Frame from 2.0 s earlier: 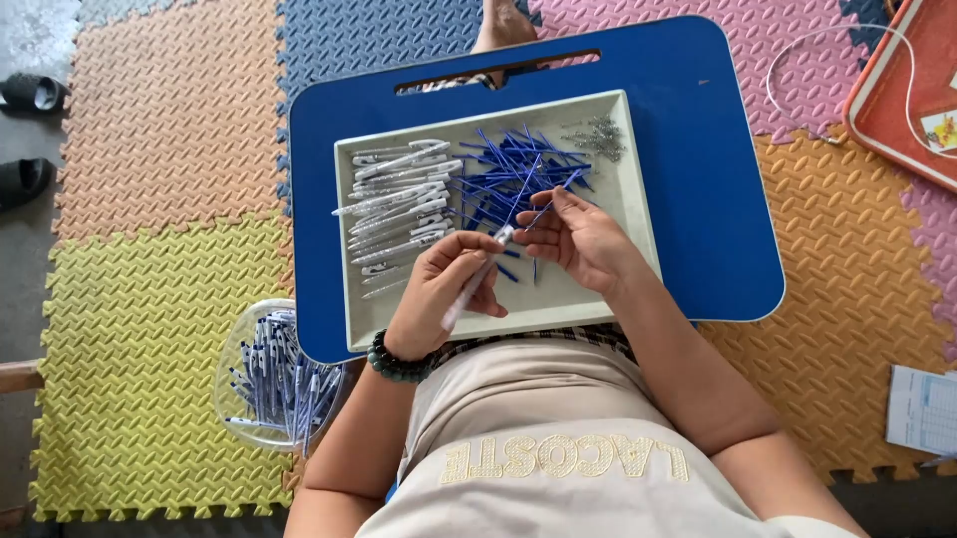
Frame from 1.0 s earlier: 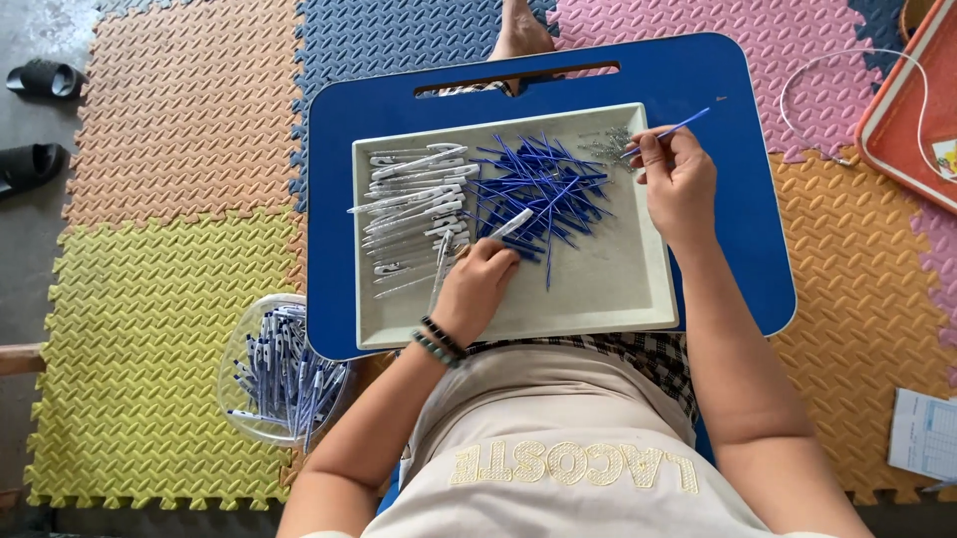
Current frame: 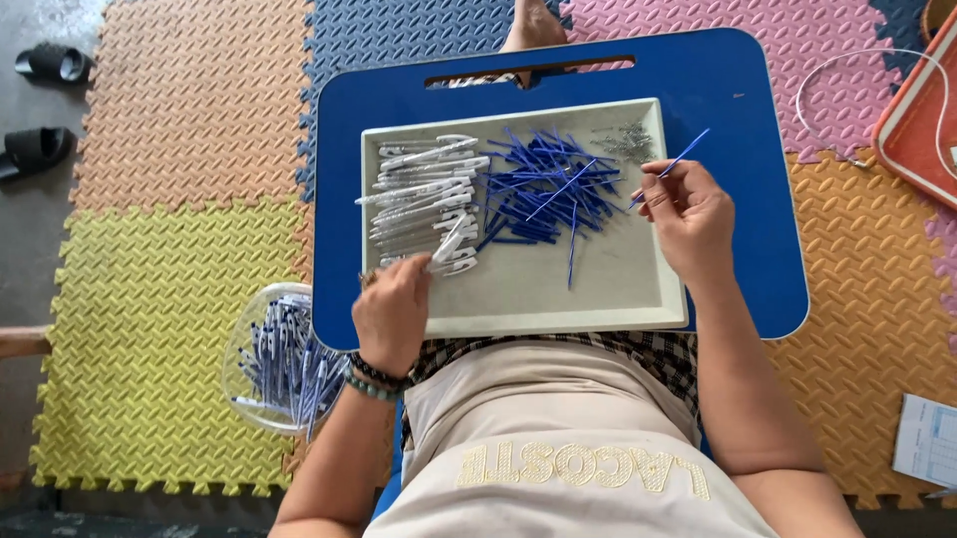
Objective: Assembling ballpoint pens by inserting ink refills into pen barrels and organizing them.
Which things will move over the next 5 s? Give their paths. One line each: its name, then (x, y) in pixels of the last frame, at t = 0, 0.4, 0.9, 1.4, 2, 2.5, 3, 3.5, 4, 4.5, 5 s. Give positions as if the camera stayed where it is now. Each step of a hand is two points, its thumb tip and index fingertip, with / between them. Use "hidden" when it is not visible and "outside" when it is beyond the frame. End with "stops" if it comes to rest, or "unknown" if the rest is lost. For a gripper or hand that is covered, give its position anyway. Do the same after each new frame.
white and clear pen barrel: (441, 253) (404, 254) stops
blue ink refill: (670, 167) (680, 176) (667, 199) (676, 199) (669, 194) (668, 193) (633, 206) (639, 198) (646, 190) (658, 197) (654, 190)
bunch of white and blue pens: hidden hidden hidden hidden (281, 343) (278, 350) (204, 347) (501, 289) (570, 260) (550, 278) (550, 278)
left hand: (426, 269)/(429, 261) (280, 250)/(264, 240) (315, 344)/(254, 338) (350, 369)/(295, 330) (324, 371)/(307, 364) (296, 373)/(286, 370) (229, 365)/(220, 361) (469, 320)/(480, 286) (552, 316)/(559, 228) (508, 247)/(512, 241) (516, 238)/(519, 231)
right hand: (648, 175)/(646, 173) (656, 183)/(655, 182) (658, 193)/(658, 197) (655, 204)/(656, 205) (647, 199)/(648, 200) (647, 199)/(648, 199) (616, 227)/(611, 218) (540, 202)/(543, 193) (631, 204)/(634, 201) (649, 204)/(637, 204) (630, 200)/(628, 196)

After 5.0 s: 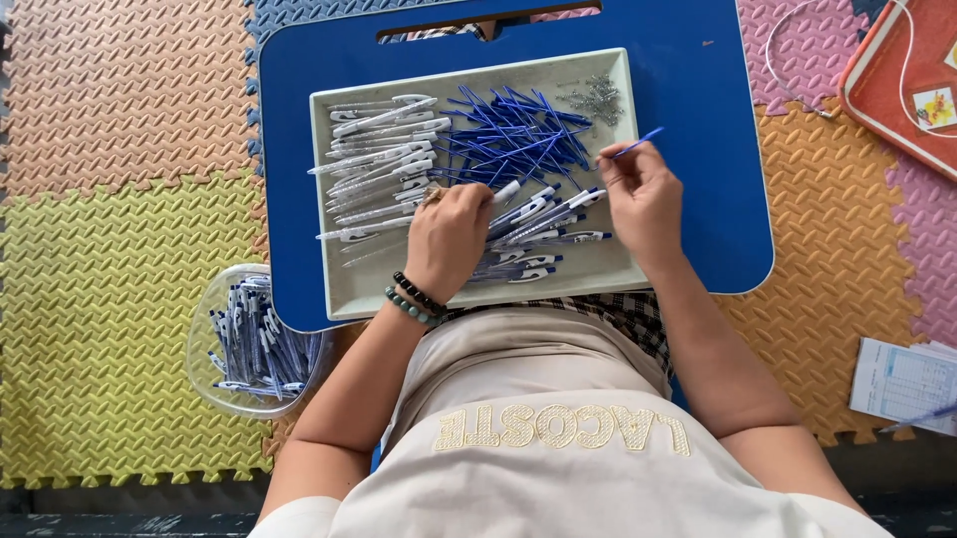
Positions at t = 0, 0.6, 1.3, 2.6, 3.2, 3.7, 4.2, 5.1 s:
blue ink refill: (628, 148) (550, 199) (554, 215) (567, 162) hidden hidden hidden hidden
white and clear pen barrel: (492, 200) (492, 227) (497, 231) (491, 251) (472, 254) (472, 255) (420, 225) (391, 236)
blue ink refill: hidden hidden hidden hidden hidden (508, 180) (549, 156) (647, 81)
left hand: (487, 205)/(490, 198) (501, 235)/(493, 193) (506, 237)/(493, 195) (498, 264)/(500, 224) (475, 261)/(479, 223) (472, 252)/(472, 215) (423, 244)/(423, 212) (383, 236)/(402, 215)
right hand: (603, 159)/(602, 155) (512, 212)/(523, 205) (500, 217)/(522, 214) (510, 163)/(506, 170) (501, 152)/(531, 93) (516, 158)/(494, 172) (558, 139)/(553, 145) (641, 77)/(643, 79)

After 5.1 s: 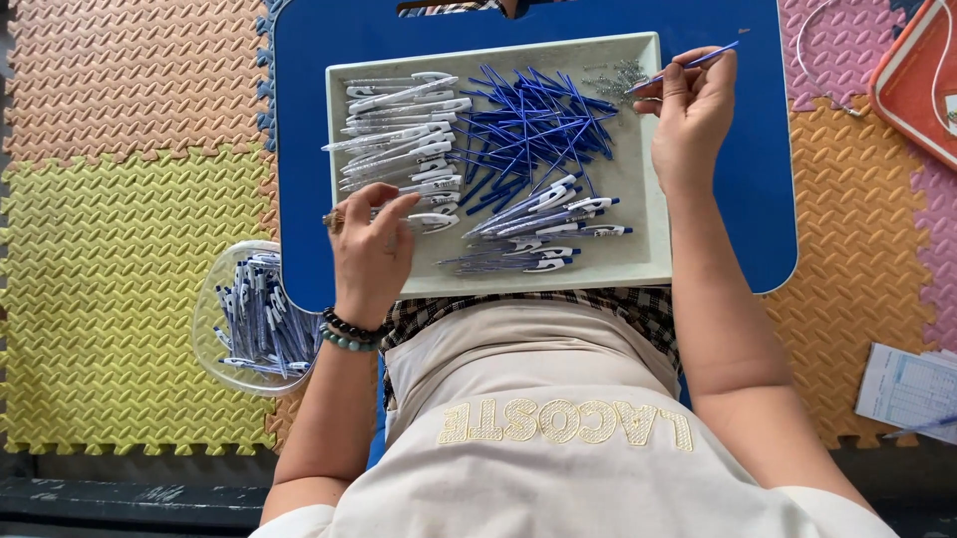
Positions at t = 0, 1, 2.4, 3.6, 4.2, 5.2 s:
blue ink refill: (682, 67) (607, 123) (584, 182) hidden hidden hidden
white and clear pen barrel: hidden (501, 211) (506, 220) (487, 250) (481, 278) (406, 196)
blue ink refill: hidden hidden hidden hidden (527, 176) (679, 78)
left hand: (397, 219)/(417, 198) (498, 210)/(502, 179) (501, 218)/(504, 188) (482, 233)/(501, 215) (483, 254)/(500, 241) (380, 212)/(367, 193)
right hand: (675, 62)/(677, 65) (581, 133)/(585, 132) (529, 183)/(542, 165) (527, 143)/(533, 115) (546, 152)/(525, 160) (662, 76)/(655, 82)

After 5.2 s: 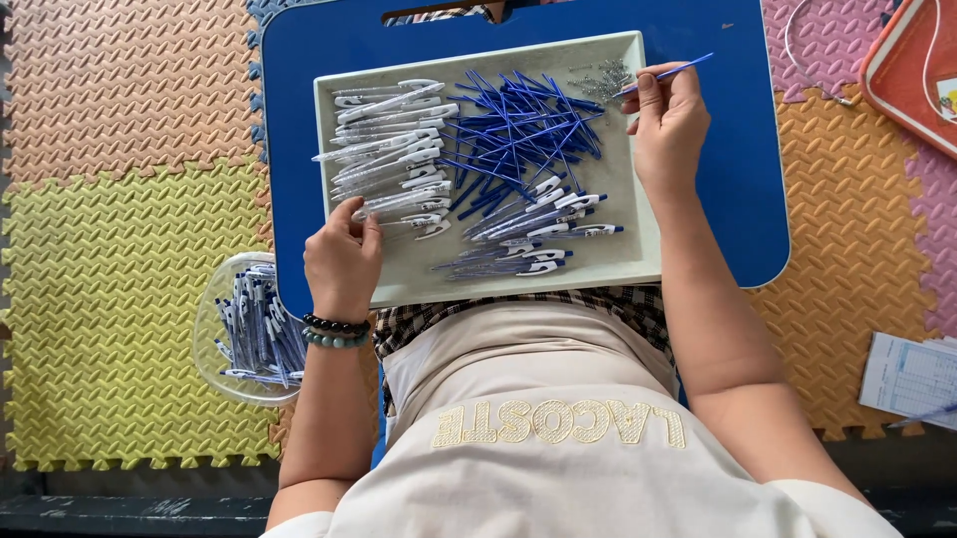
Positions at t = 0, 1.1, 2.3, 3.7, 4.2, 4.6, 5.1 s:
blue ink refill: (664, 75) (693, 85) (544, 226) hidden hidden hidden hidden
white and clear pen barrel: hidden (529, 207) (486, 238) (480, 264) (498, 247) (486, 267) (410, 207)
blue ink refill: hidden hidden hidden hidden hidden (525, 176) (628, 88)
left hand: (372, 218)/(359, 199) (526, 219)/(538, 204) (487, 237)/(484, 198) (480, 262)/(483, 222) (495, 226)/(503, 204) (489, 240)/(500, 219) (382, 185)/(375, 183)
right hand: (647, 73)/(641, 79) (646, 93)/(642, 93) (489, 221)/(503, 216) (539, 118)/(537, 126) (515, 180)/(492, 196) (538, 162)/(506, 162) (617, 92)/(606, 94)

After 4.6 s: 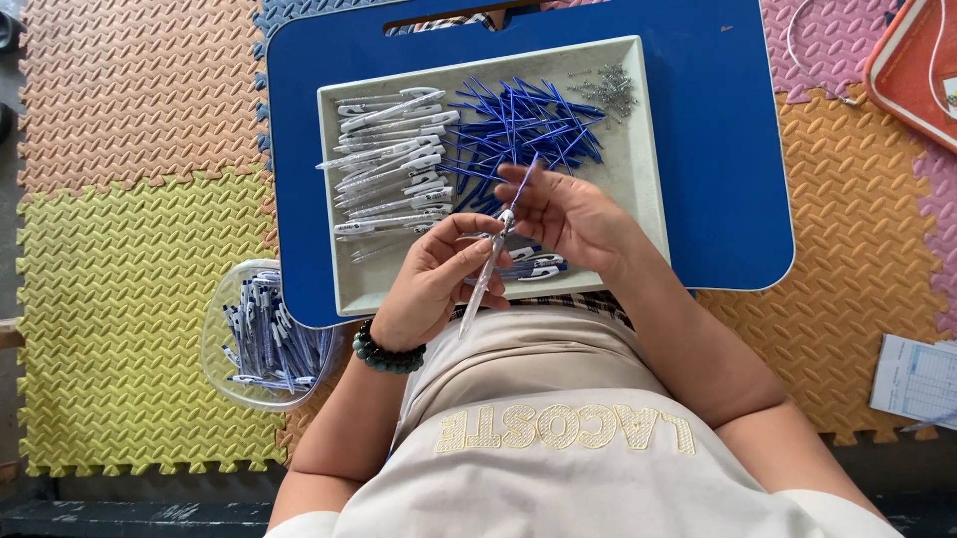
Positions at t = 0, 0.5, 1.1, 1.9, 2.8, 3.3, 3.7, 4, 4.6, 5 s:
white and clear pen barrel: (486, 272) (410, 214) (383, 227) stops
blue ink refill: (523, 182) (624, 94) (699, 66) (696, 71) (694, 70) (733, 46) (616, 166) (556, 213) (560, 216) (555, 223)
white and clear pen barrel: hidden hidden hidden hidden hidden (534, 202) (464, 197) (476, 211) (492, 222) (493, 223)
left hand: (488, 245)/(499, 225) (383, 193)/(376, 191) (476, 211)/(476, 209) (545, 231)/(534, 215) (547, 221)/(539, 219) (510, 212)/(531, 193) (478, 198)/(475, 164) (488, 221)/(480, 176) (502, 233)/(495, 188) (502, 234)/(495, 190)
right hand: (536, 168)/(505, 169) (613, 98)/(602, 101) (684, 68)/(669, 77) (688, 68)/(669, 78) (686, 66)/(668, 78) (705, 44)/(708, 44) (551, 170)/(561, 165) (505, 219)/(518, 210) (504, 209)/(520, 203) (500, 214)/(520, 212)

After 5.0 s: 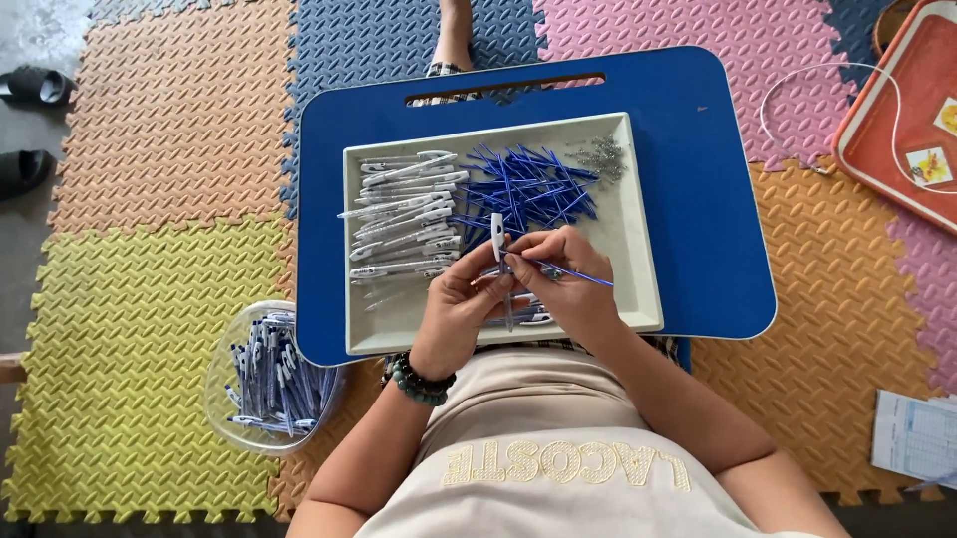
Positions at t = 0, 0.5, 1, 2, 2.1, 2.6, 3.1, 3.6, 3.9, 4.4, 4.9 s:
blue ink refill: (559, 269) (560, 277) (569, 225) hidden hidden hidden hidden hidden hidden hidden hidden
white and clear pen barrel: (502, 269) (503, 269) (506, 278) (478, 289) (476, 289) (452, 304) (412, 249) hidden hidden hidden hidden
blue ink refill: hidden hidden hidden hidden hidden (513, 240) (639, 161) (654, 157) (654, 158) (669, 155) (664, 157)
left hand: (511, 279)/(505, 240) (511, 281)/(501, 243) (513, 291)/(509, 254) (478, 284)/(491, 271) (476, 275)/(493, 267) (451, 287)/(472, 287) (392, 257)/(390, 240) (410, 247)/(400, 227) (525, 272)/(521, 264) (535, 269)/(532, 268) (509, 270)/(522, 248)
right hand: (510, 260)/(528, 259) (510, 259)/(529, 262) (526, 224)/(534, 214) (515, 217)/(493, 241) (503, 227)/(470, 252) (517, 231)/(489, 234) (629, 157)/(610, 160) (634, 149)/(646, 157) (639, 151)/(646, 158) (659, 149)/(653, 152) (646, 154)/(639, 157)

